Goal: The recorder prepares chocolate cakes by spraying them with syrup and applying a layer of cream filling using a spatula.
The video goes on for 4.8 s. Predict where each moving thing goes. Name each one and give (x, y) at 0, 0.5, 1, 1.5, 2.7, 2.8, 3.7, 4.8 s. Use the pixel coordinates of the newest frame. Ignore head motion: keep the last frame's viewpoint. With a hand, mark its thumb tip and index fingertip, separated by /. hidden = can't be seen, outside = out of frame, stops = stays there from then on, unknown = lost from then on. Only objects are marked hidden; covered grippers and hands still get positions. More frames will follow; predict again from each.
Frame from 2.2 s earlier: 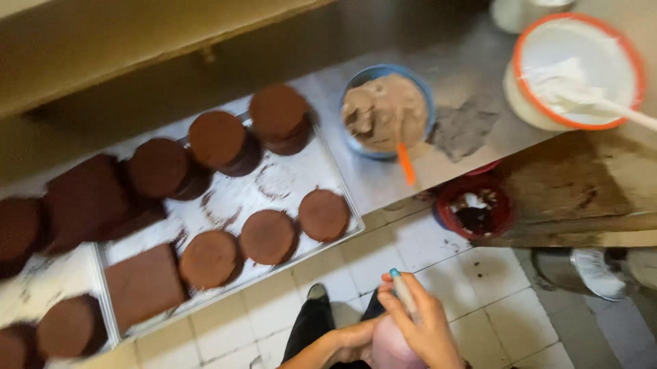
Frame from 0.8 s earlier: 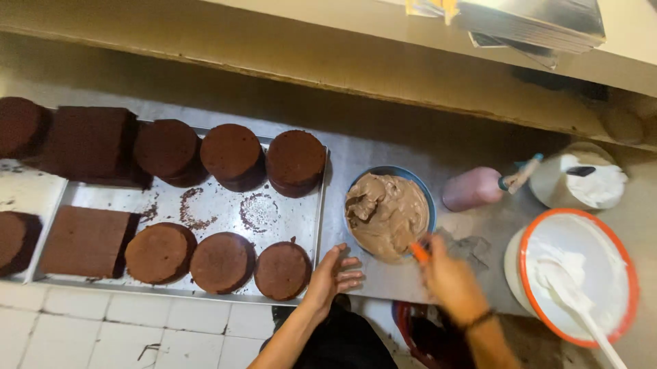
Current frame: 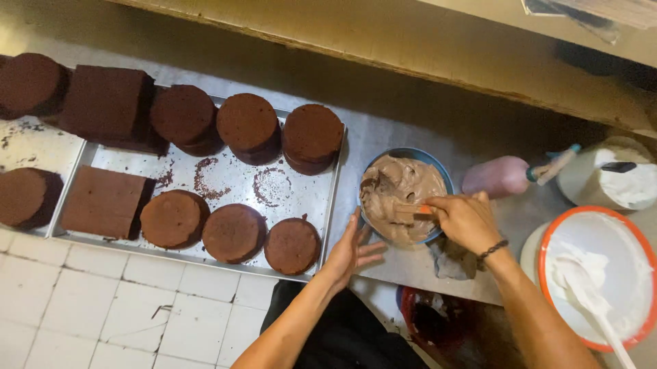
orange-handled spatula: (419, 209) (424, 222) (377, 266) (323, 266) (418, 224) (416, 225) (349, 224) (210, 222)
left hand: (352, 217)/(357, 208) (364, 263)/(376, 260) (283, 328)/(302, 325) (326, 343)/(340, 334) (378, 269)/(367, 228) (379, 278)/(369, 236) (346, 319)/(360, 287) (331, 327)/(342, 306)
right hand: (435, 210)/(428, 204) (436, 231)/(426, 221) (381, 286)/(384, 274) (347, 285)/(342, 274) (437, 228)/(434, 223) (435, 235)/(430, 233) (366, 244)/(365, 231) (231, 245)/(221, 234)

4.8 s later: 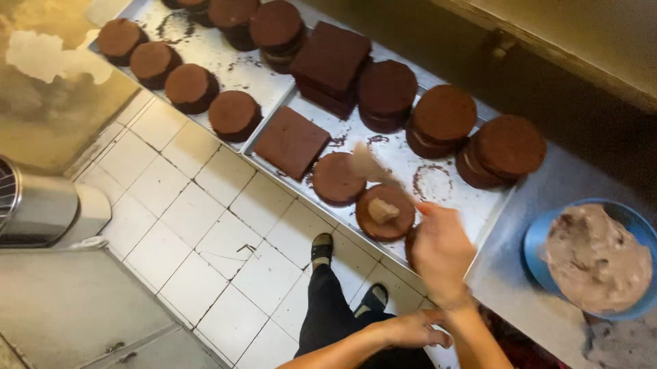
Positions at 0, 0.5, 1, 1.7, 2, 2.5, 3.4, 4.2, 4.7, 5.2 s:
orange-handled spatula: (400, 191) (538, 221) (599, 305) (313, 143) (292, 178) (273, 137) (283, 105) (261, 154) (301, 204) (294, 183)
left hand: (446, 344)/(459, 329) (478, 332)/(497, 298) (518, 320)/(519, 274) (283, 281)/(301, 262) (244, 260)/(263, 247) (235, 254)/(254, 240) (241, 253)/(259, 237) (241, 255)/(259, 240) (244, 262)/(262, 247) (246, 258)/(266, 241)
right hand: (424, 219)/(420, 206) (567, 256)/(559, 239) (622, 323)/(624, 319) (324, 175)/(326, 160) (294, 213)/(292, 194) (274, 164)/(279, 145) (301, 109)/(299, 108) (280, 174)/(267, 152) (312, 234)/(307, 216) (293, 217)/(298, 193)

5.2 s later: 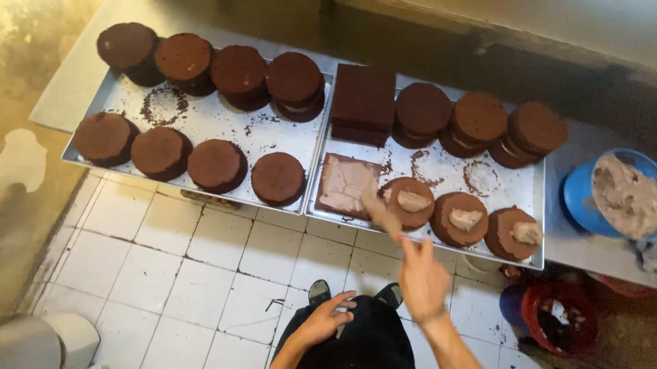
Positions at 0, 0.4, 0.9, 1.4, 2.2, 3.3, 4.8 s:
orange-handled spatula: (391, 228) (376, 184) (363, 211) (419, 236) outside outside (311, 176)
left hand: (350, 318)/(355, 293) (354, 317)/(358, 294) (344, 320)/(347, 295) (349, 315)/(353, 291) (500, 323)/(507, 311) (623, 258)/(584, 219) (347, 296)/(353, 268)
right hand: (407, 260)/(402, 236) (395, 210)/(395, 193) (391, 225)/(382, 218) (430, 257)/(426, 247) outside outside (342, 190)/(334, 179)

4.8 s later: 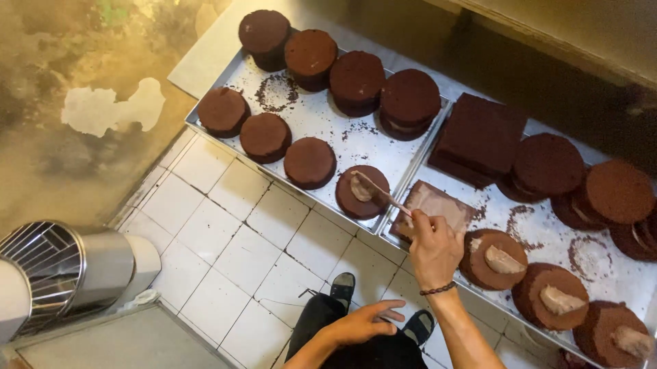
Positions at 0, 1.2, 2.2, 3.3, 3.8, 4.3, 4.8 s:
orange-handled spatula: (392, 202) outside (354, 156) outside outside outside (339, 141)
left hand: (391, 330)/(404, 303) outside (389, 352)/(402, 317) outside outside outside (346, 319)/(363, 292)
right hand: (420, 226)/(415, 213) outside (382, 177)/(383, 168) outside outside outside (355, 161)/(359, 151)

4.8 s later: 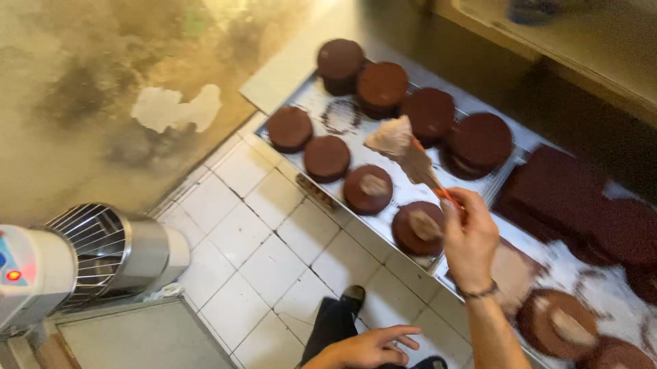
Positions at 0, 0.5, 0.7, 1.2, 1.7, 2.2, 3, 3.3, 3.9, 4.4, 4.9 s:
orange-handled spatula: (428, 179) (347, 154) (387, 151) outside outside outside (366, 123) (289, 112) (576, 282) outside outside
left hand: (402, 359)/(418, 333) (379, 339)/(390, 313) (402, 344)/(417, 320) outside outside outside (318, 294)/(338, 275) (281, 280)/(295, 263) (338, 305)/(352, 301) (381, 358)/(390, 350) (391, 359)/(405, 347)
right hand: (444, 203)/(448, 193) (367, 171)/(365, 162) (408, 166)/(405, 160) outside outside outside (373, 149)/(378, 138) (312, 136)/(306, 125) (571, 314)/(574, 305) outside outside

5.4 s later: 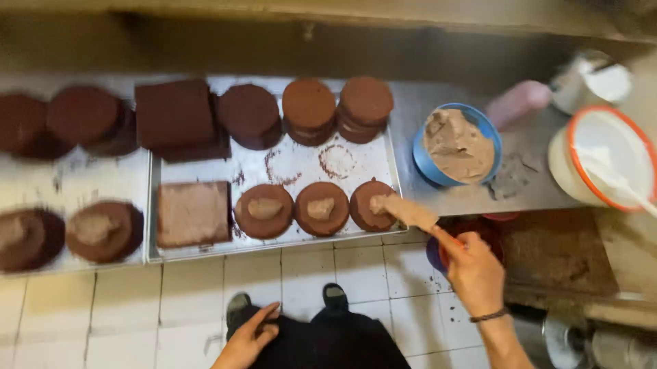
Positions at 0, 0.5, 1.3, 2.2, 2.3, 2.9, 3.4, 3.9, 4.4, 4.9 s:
orange-handled spatula: (427, 225) (416, 202) (406, 221) (365, 217) (363, 213) (369, 220) (361, 216) stops
left hand: (276, 330)/(278, 304) (342, 347)/(331, 320) (353, 344)/(340, 318) (353, 345)/(339, 319) (351, 348)/(337, 322) (344, 348)/(328, 324) (341, 352)/(324, 328) (337, 352)/(321, 328) stops
right hand: (450, 248)/(435, 227) (446, 219)/(423, 205) (431, 242)/(416, 223) (390, 231)/(373, 219) (390, 227)/(365, 214) (398, 235)/(377, 223) (384, 230)/(367, 214) stops

